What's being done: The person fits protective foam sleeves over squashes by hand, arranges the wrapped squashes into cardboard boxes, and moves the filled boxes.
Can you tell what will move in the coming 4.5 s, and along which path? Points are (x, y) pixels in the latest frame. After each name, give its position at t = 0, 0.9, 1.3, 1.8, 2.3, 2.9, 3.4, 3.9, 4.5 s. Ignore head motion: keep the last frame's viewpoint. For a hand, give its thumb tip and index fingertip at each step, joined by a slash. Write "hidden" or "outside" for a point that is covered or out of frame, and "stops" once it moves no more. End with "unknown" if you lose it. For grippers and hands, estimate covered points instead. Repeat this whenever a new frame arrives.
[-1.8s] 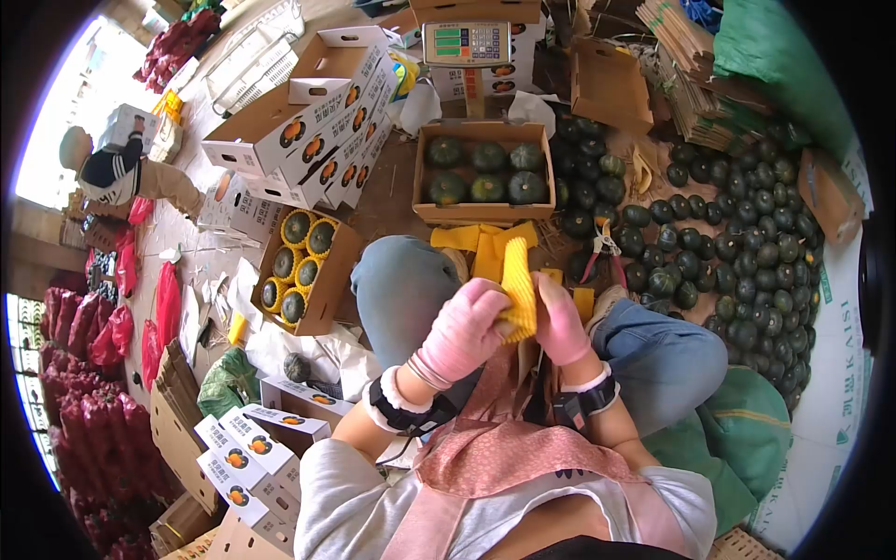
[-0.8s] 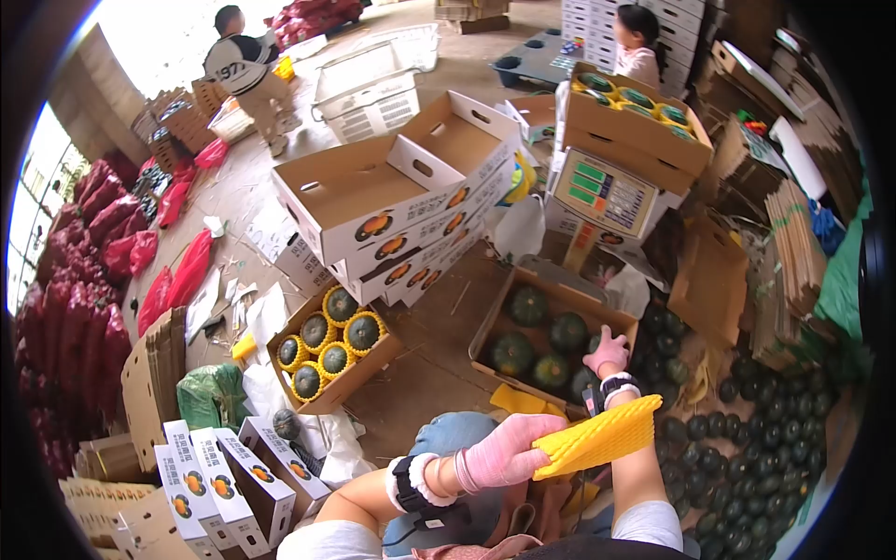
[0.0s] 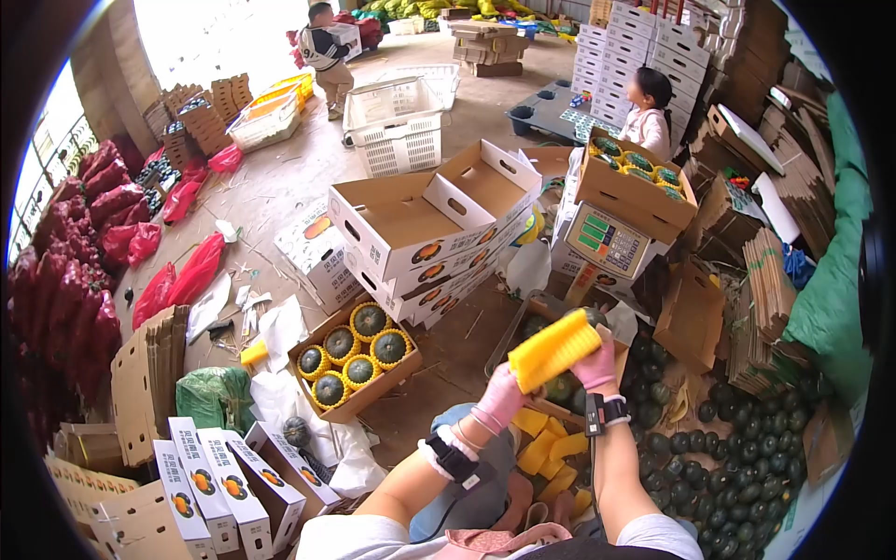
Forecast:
yellow foam net sleeve: (554, 350) (404, 332) (409, 332) (422, 322) (471, 329) (607, 384) (617, 390) (642, 405) (624, 405)
small dark green squash: (592, 321) (496, 303) (480, 141) outside hidden hidden hidden hidden hidden
left hand: (532, 363)/(541, 366) (389, 348)/(406, 345) (393, 347)/(411, 348) (406, 338)/(423, 339) (445, 341)/(466, 332) (594, 394)/(605, 394) (615, 410)/(625, 396) (632, 417)/(645, 404) (609, 425)/(622, 400)
right hand: (596, 327)/(577, 319) (510, 271)/(498, 285) (517, 446)/(504, 455) (538, 116)/(512, 143) (602, 241)/(574, 237) (658, 418)/(653, 416) (652, 429)/(650, 426) (652, 438)/(655, 432) (644, 439)/(646, 433)

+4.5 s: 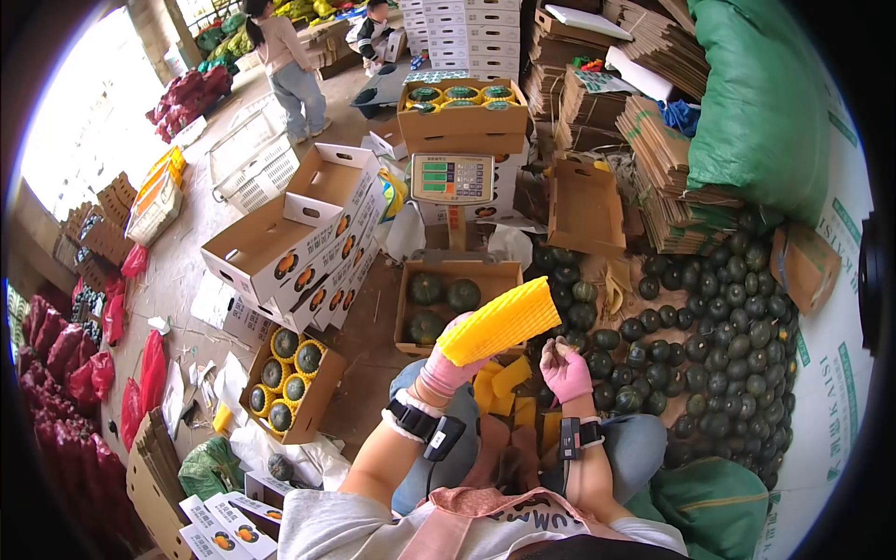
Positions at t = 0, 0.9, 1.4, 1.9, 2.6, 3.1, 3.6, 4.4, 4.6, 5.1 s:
yellow foam net sleeve: (500, 322) (502, 323) (502, 323) (502, 325) (496, 327) (496, 355) (373, 378) (395, 372) (427, 376) (400, 381)
striped green squash: hidden hidden hidden hidden hidden hidden hidden (624, 383) (573, 318) (499, 281)
left hand: (494, 346)/(495, 318) (495, 349)/(495, 315) (501, 348)/(497, 324) (501, 349)/(500, 324) (491, 347)/(486, 318) (465, 364)/(464, 355) (371, 399)/(359, 380) (401, 378)/(392, 378) (422, 378)/(411, 378) (392, 378)/(384, 373)
right hand: (561, 344)/(561, 337) (557, 347)/(559, 339) (552, 348)/(555, 341) (550, 348)/(552, 340) (551, 351)/(554, 342) (485, 413)/(513, 389) (512, 387)/(515, 383) (614, 380)/(632, 374) (563, 329)/(582, 305) (493, 289)/(509, 271)

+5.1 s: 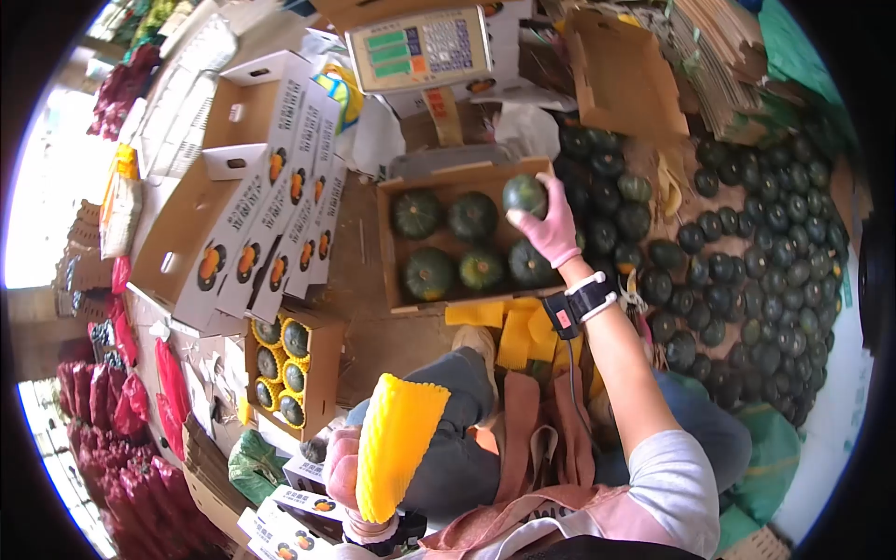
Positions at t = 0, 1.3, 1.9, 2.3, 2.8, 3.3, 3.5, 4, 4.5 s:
yellow foam net sleeve: (398, 442) (418, 461) (408, 470) (331, 297) (453, 201) (463, 273) (461, 284) (481, 283) (477, 314)
striped green squash: (525, 197) (535, 277) (516, 274) (516, 223) (525, 203) stops
left hand: (383, 444)/(371, 432) (406, 466)/(400, 466) (380, 471)/(377, 455) (314, 326)/(309, 309) (452, 235)/(447, 216) (431, 270)/(455, 265) (441, 278)/(458, 262) (474, 284)/(457, 277) (450, 316)/(478, 305)
right hand: (518, 214)/(538, 179) (527, 296)/(578, 240) (515, 296)/(514, 234) (511, 251)/(519, 198) (452, 238)/(471, 186) (500, 268)/(484, 251) (474, 282)/(463, 273) (482, 276)/(477, 262) (487, 298)/(483, 292)

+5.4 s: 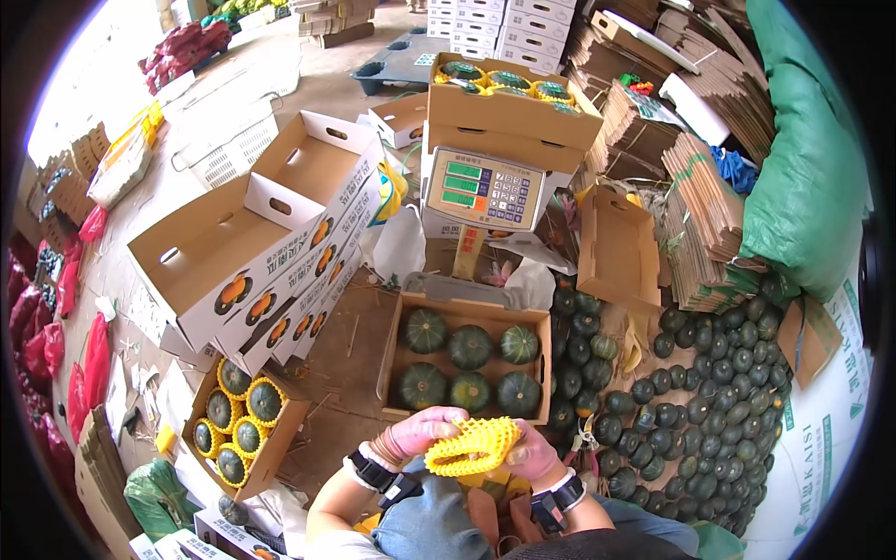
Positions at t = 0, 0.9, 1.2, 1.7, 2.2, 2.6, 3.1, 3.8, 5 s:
yellow foam net sleeve: (472, 447) (476, 353) (478, 356) outside outside outside outside outside outside
round dark green squash: (469, 346) (470, 355) (475, 353) (514, 525) outside outside outside outside outside
left hand: (452, 427)/(463, 426) (473, 333)/(468, 330) (473, 337)/(469, 333) outside outside outside outside outside (426, 545)/(425, 541)
right hand: (511, 456)/(485, 436) (494, 353)/(486, 349) (497, 350)/(491, 344) outside outside outside outside outside (525, 546)/(525, 548)

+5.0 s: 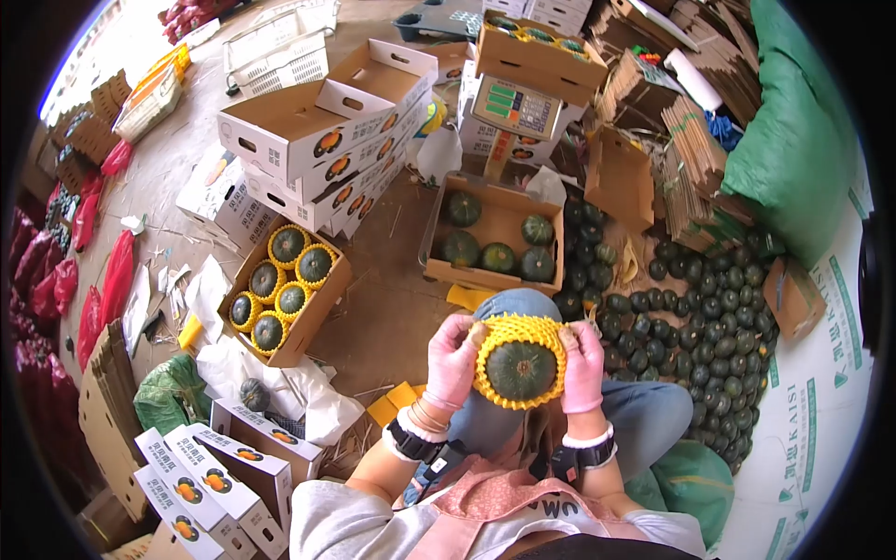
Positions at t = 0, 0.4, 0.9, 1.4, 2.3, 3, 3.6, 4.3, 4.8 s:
yellow foam net sleeve: (521, 361) (524, 360) (527, 367) (541, 342) (499, 220) stops
round dark green squash: (521, 368) (525, 368) (534, 373) (548, 344) (501, 218) stops
large ribbed green squash: (463, 209) (463, 209) (463, 209) (463, 209) (471, 211) (532, 248) (530, 259) stops
yellow foam net sleeve: hidden hidden hidden hidden hidden (530, 321) (530, 317) (596, 347) (579, 353)
left hand: (482, 328)/(480, 326) (475, 329)/(473, 315) (512, 374)/(524, 348) (510, 347)/(488, 284) (470, 230)/(477, 199) (505, 266)/(513, 247) (497, 326)/(496, 296) (599, 390)/(588, 366) (569, 390)/(565, 372)
right hand: (563, 329)/(562, 337) (577, 335)/(584, 335) (558, 373)/(553, 346) (562, 345)/(574, 308) (490, 236)/(499, 202) (517, 333)/(525, 320) (516, 332)/(516, 327) (601, 375)/(624, 342) (577, 363)/(598, 348)

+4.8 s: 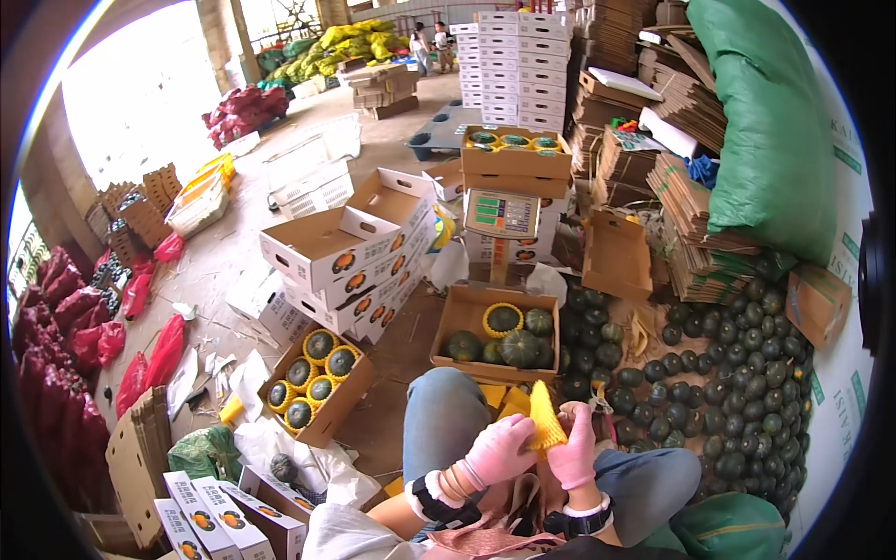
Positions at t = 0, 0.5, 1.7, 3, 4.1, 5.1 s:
yellow foam net sleeve: (543, 417) (539, 413) (534, 414) (549, 448) (521, 480) (517, 347)
left hand: (536, 452)/(530, 435) (524, 438)/(531, 417) (526, 442)/(525, 423) (527, 439)/(539, 437) (517, 438)/(528, 449) (519, 329)/(522, 328)
right hand: (544, 427)/(561, 411) (540, 423)/(553, 411) (541, 430)/(557, 415) (557, 460)/(557, 446) (557, 488)/(536, 472) (537, 345)/(532, 342)

